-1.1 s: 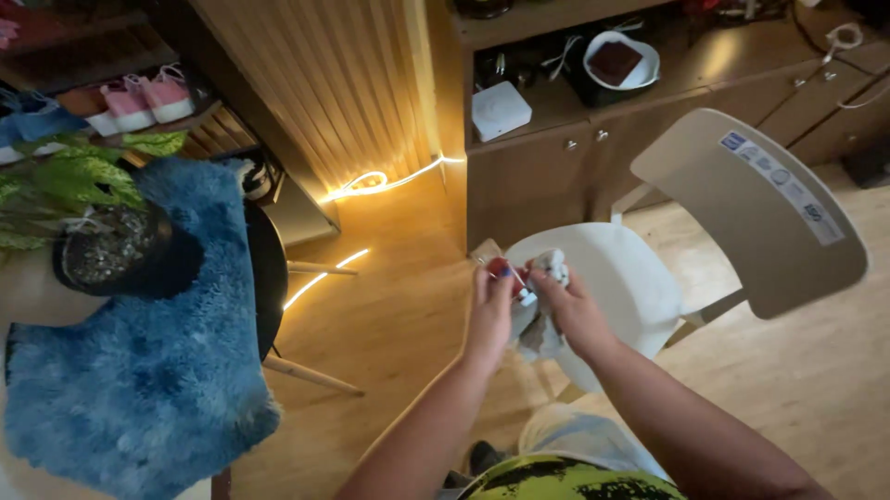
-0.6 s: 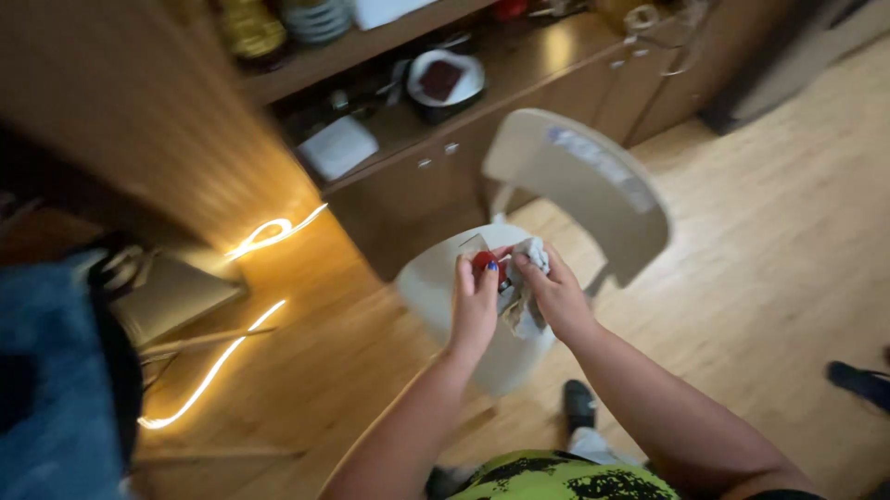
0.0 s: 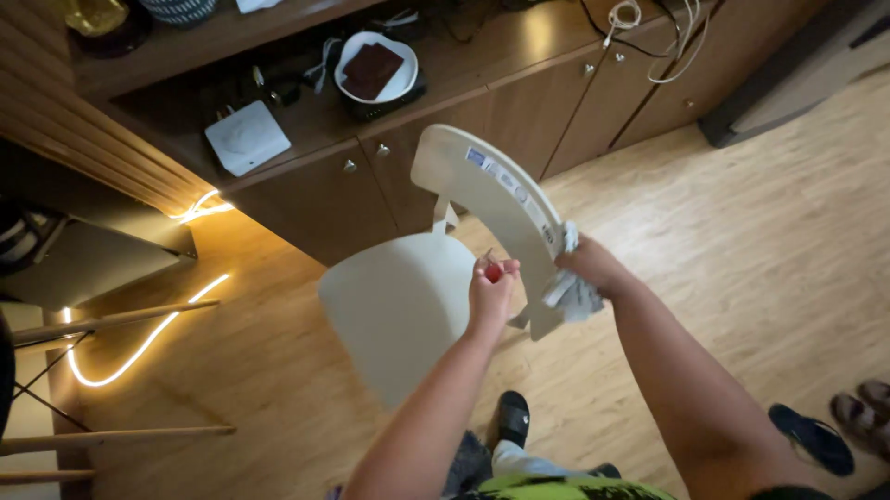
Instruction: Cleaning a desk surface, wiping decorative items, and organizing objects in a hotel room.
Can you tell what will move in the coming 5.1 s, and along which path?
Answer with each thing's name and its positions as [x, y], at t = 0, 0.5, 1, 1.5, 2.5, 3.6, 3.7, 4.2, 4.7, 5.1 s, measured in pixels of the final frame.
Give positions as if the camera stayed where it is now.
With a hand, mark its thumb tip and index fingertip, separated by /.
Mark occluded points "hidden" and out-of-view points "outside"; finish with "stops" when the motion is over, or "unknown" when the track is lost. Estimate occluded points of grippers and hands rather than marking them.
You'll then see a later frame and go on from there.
white plastic chair: [452, 264] [372, 315] [288, 335] [206, 339] [188, 349] stops
grey cleaning cloth: [572, 282] [465, 349] [374, 380] [288, 393] [303, 347] [278, 119] [265, 99] [253, 81] [290, 80] [301, 89]
small red ornament: [494, 271] hidden hidden hidden hidden [205, 99] [161, 71] [158, 32] [182, 35] hidden
succulent in patterned pot: [181, 8] [181, 8] [181, 8] [181, 8] [181, 8] [181, 8] [181, 8] outside outside [240, 10]
left hand: [506, 280]/[495, 257] [441, 317]/[443, 292] [336, 373]/[349, 363] [224, 404]/[244, 395] [275, 336]/[274, 307] [232, 104]/[217, 86] [190, 79]/[172, 60] [182, 46]/[159, 14] [205, 45]/[187, 10] [200, 42]/[167, 7]
right hand: [555, 267]/[554, 248] [451, 323]/[462, 298] [350, 352]/[373, 324] [268, 368]/[290, 346] [286, 315]/[308, 284] [274, 96]/[228, 52] [263, 71]/[213, 14] [217, 52]/outside [279, 50]/outside [276, 49]/[288, 2]

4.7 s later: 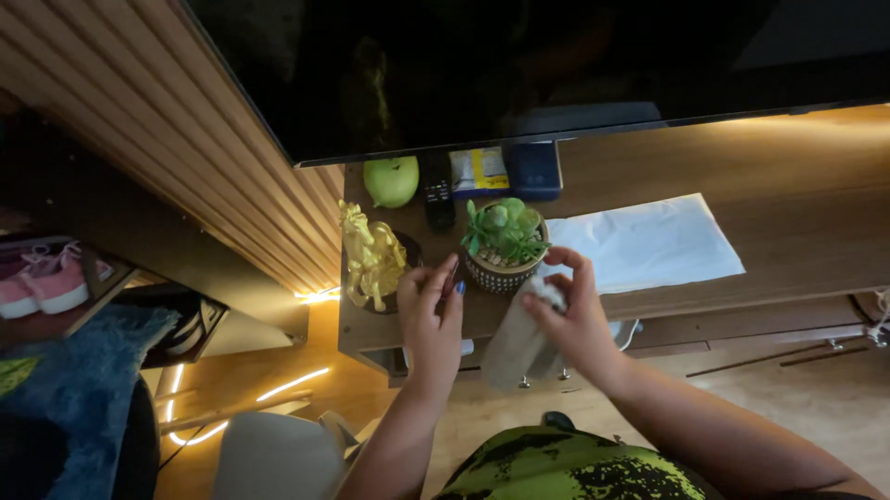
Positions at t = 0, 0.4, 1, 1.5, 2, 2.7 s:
grey cleaning cloth: [523, 336] [531, 348] [530, 349] [530, 351] [529, 348] [538, 322]
small red ornament: [445, 289] hidden hidden hidden hidden [445, 254]
succulent in patterned pot: [503, 247] [497, 255] [489, 252] [488, 252] [481, 249] [489, 234]
left hand: [455, 288]/[454, 258] [452, 283]/[435, 249] [447, 292]/[414, 249] [442, 289]/[415, 247] [445, 291]/[417, 248] [514, 345]/[499, 303]
right hand: [522, 303]/[552, 250] [521, 304]/[542, 251] [516, 305]/[528, 252] [512, 307]/[528, 252] [507, 309]/[524, 251] [545, 296]/[549, 270]

